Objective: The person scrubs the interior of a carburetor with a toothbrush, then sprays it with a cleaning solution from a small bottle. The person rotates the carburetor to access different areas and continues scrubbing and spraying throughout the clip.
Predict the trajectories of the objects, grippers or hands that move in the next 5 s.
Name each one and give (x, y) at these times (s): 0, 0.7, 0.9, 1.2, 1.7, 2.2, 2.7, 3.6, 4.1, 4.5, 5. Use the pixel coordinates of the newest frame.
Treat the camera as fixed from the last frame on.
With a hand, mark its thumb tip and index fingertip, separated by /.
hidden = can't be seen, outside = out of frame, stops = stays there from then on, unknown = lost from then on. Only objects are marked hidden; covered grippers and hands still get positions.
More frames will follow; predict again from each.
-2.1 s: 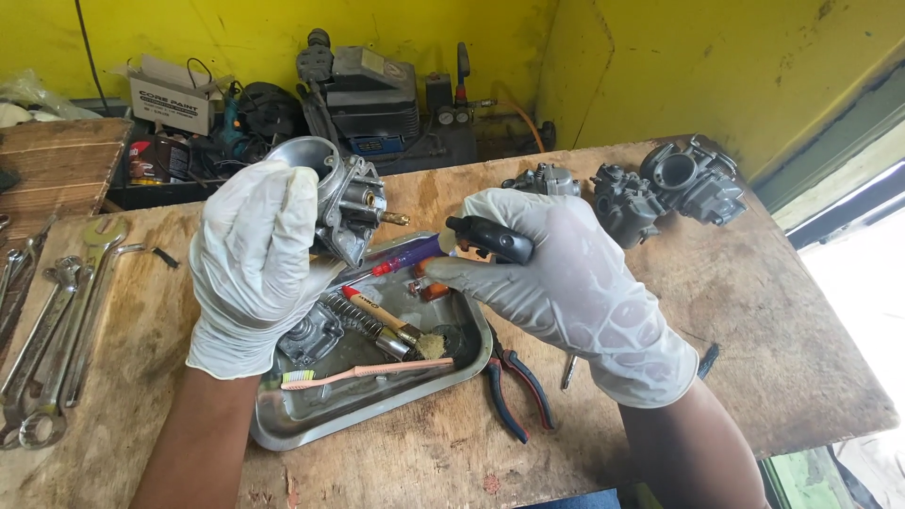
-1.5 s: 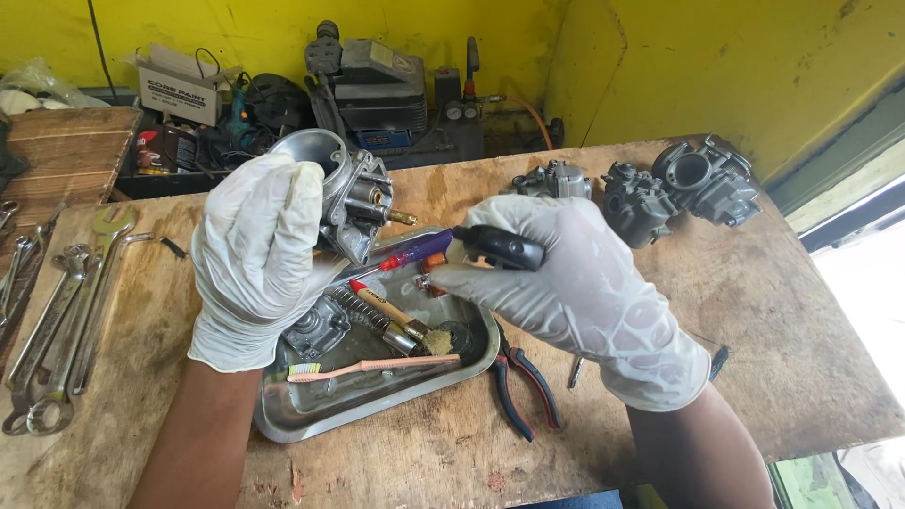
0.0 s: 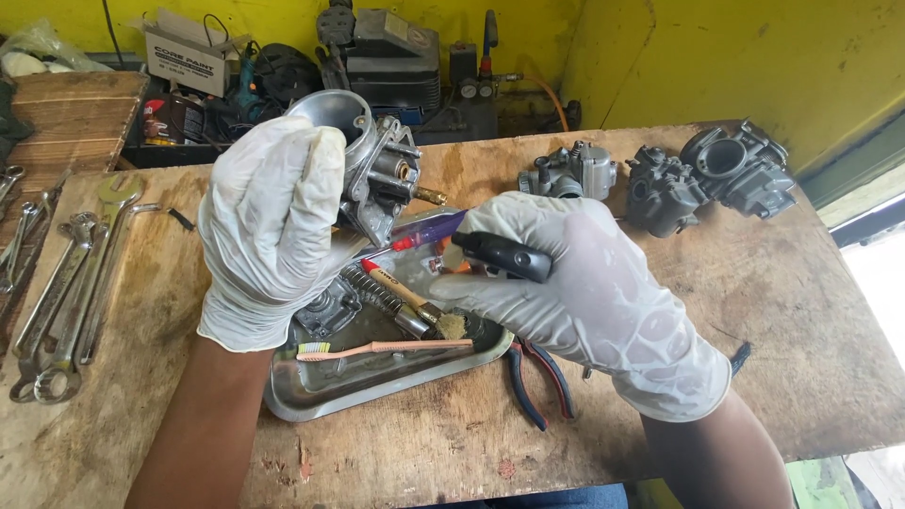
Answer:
clear spray bottle with black trigger head: (506, 259) (490, 282) (487, 278) (486, 277) (493, 277) (500, 272) (511, 258) (491, 268) (495, 263) (493, 254) (505, 249)
left hand: (323, 148)/(329, 136) (317, 154)/(321, 134) (308, 153)/(312, 130) (332, 161)/(315, 131) (342, 163)/(321, 133) (317, 146)/(326, 133) (322, 147)/(335, 133) (312, 142)/(324, 130) (312, 146)/(323, 130) (347, 165)/(324, 132) (364, 170)/(321, 130)
right hand: (435, 286)/(475, 275) (427, 286)/(471, 287) (421, 284)/(490, 298) (422, 289)/(456, 288) (421, 278)/(425, 259) (428, 273)/(470, 276) (430, 265)/(498, 269) (424, 288)/(449, 274) (428, 273)/(467, 274) (426, 272)/(464, 262) (437, 252)/(501, 262)

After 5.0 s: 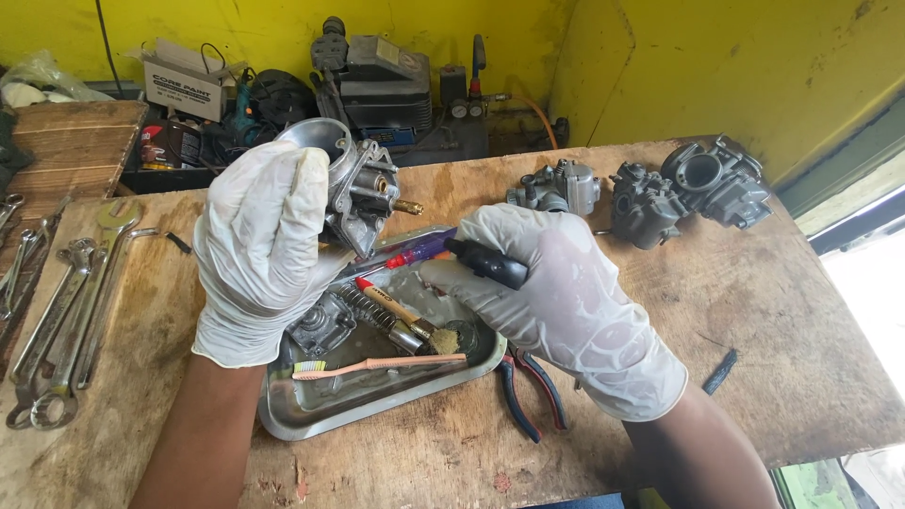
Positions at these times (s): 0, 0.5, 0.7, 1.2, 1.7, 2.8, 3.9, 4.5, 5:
silver carburetor body with brass jets: (348, 185) (349, 185) (348, 182) (354, 193) (366, 203) (381, 210) stops
clear spray bottle with black trigger head: (491, 264) (492, 258) (500, 251) (507, 244) (517, 244) (516, 229) (493, 270) (479, 279) (495, 255)
left hand: (356, 192)/(314, 157) (358, 196)/(310, 154) (355, 193)/(309, 151) (344, 195)/(322, 164) (333, 193)/(349, 183) (352, 203)/(363, 192) (359, 203)/(370, 190) (349, 197)/(359, 182) (349, 210)/(369, 170)
right hand: (426, 268)/(487, 276) (432, 262)/(493, 271) (433, 263)/(488, 264) (432, 262)/(475, 248) (440, 254)/(495, 260) (438, 253)/(483, 233) (420, 293)/(459, 279) (424, 312)/(424, 272) (437, 289)/(470, 271)

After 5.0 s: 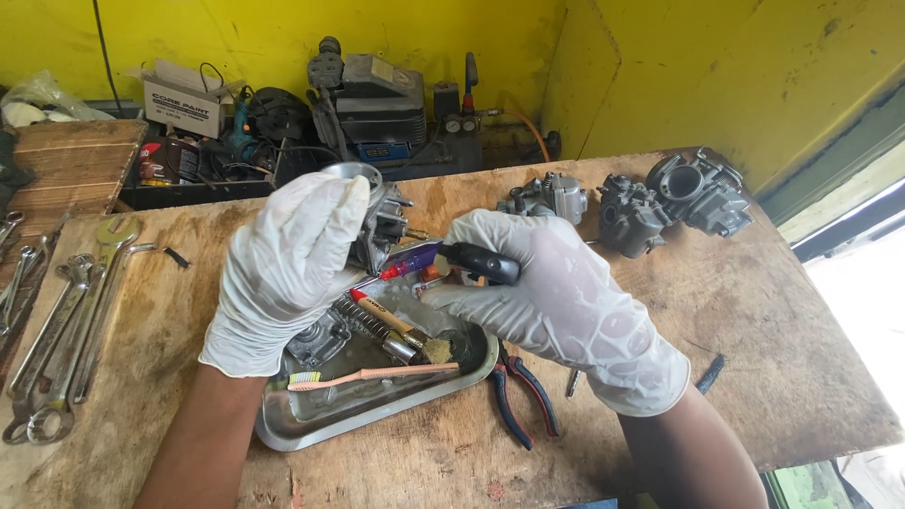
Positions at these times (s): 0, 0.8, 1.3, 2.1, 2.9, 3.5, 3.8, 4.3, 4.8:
silver carburetor body with brass jets: (373, 221) (402, 284) (393, 290) (375, 287) stops
clear spray bottle with black trigger head: (482, 264) (511, 251) (501, 256) (450, 288) (455, 290) (458, 288) (457, 292) stops
left hand: (343, 223)/(361, 185) (404, 327)/(421, 235) (390, 341)/(402, 230) (370, 342)/(348, 225) (370, 341)/(354, 227) stops
right hand: (427, 298)/(458, 280) (452, 285)/(486, 260) (444, 291)/(476, 265) (430, 318)/(426, 290) (430, 323)/(434, 281) (433, 323)/(443, 279) (438, 319)/(442, 277) (434, 335)/(450, 305) (435, 334)/(456, 300)

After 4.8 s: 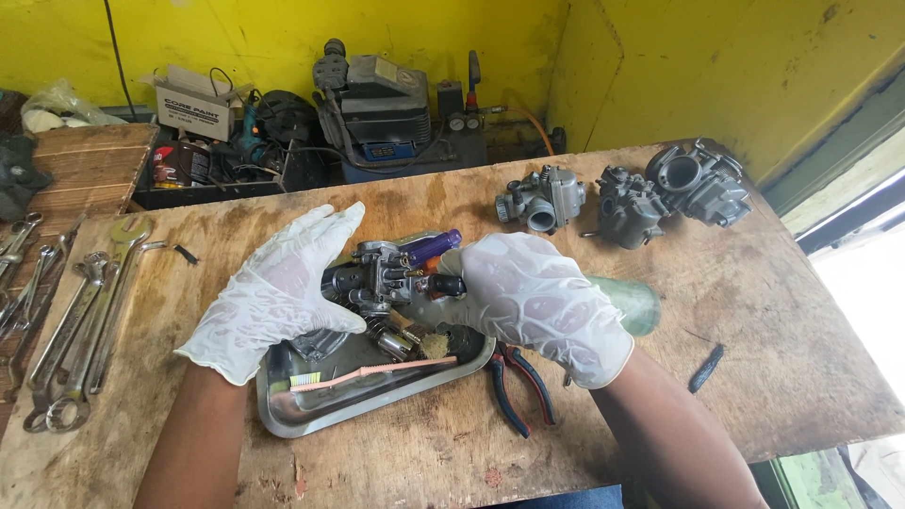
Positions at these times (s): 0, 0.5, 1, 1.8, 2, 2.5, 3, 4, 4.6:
silver carburetor body with brass jets: (375, 277) (375, 279) (376, 277) (376, 278) (375, 278) (375, 278) (383, 278) (368, 230) (364, 229)
clear spray bottle with black trigger head: (451, 286) (449, 281) (450, 288) (436, 300) (427, 303) (427, 298) (435, 287) (439, 272) (442, 270)
left hand: (375, 333)/(358, 216) (379, 333)/(362, 216) (382, 334)/(365, 216) (384, 333)/(367, 216) (383, 333)/(368, 218) (379, 336)/(375, 221) (388, 336)/(389, 231) (378, 271)/(359, 184) (381, 263)/(353, 181)
right hand: (430, 322)/(451, 289) (419, 318)/(451, 283) (428, 321)/(450, 272) (423, 332)/(440, 288) (413, 330)/(428, 288) (412, 333)/(423, 293) (425, 329)/(433, 292) (406, 299)/(415, 288) (403, 293)/(409, 274)

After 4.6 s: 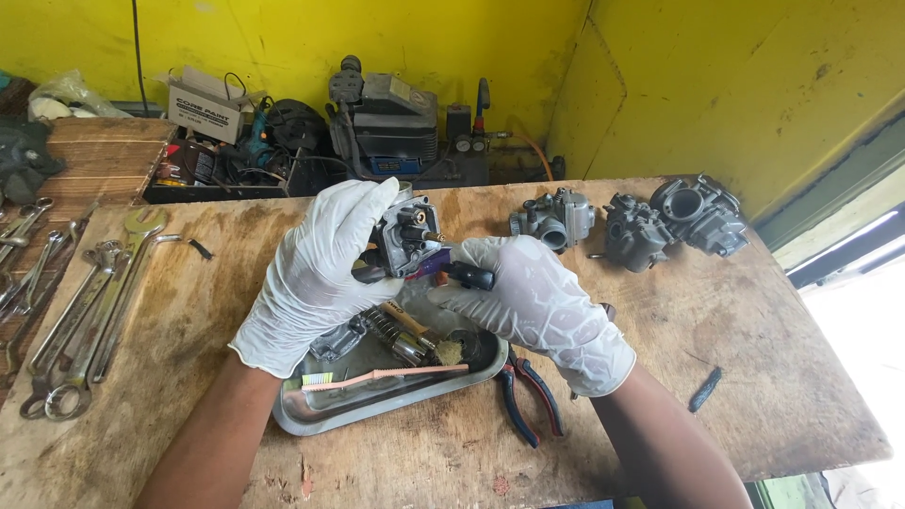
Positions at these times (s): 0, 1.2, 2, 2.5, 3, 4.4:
silver carburetor body with brass jets: (399, 233) (395, 226) (398, 224) (378, 213) (377, 213) (350, 258)
clear spray bottle with black trigger head: (474, 277) (489, 252) (495, 256) (549, 254) (566, 258) (586, 258)
left hand: (409, 268)/(396, 188) (398, 260)/(394, 192) (386, 242)/(405, 205) (378, 240)/(373, 181) (372, 237)/(365, 173) (338, 300)/(352, 215)
right hand: (435, 297)/(441, 279) (449, 274)/(470, 263) (453, 277)/(472, 268) (470, 229)/(491, 207) (519, 224)/(530, 181) (458, 300)/(470, 307)

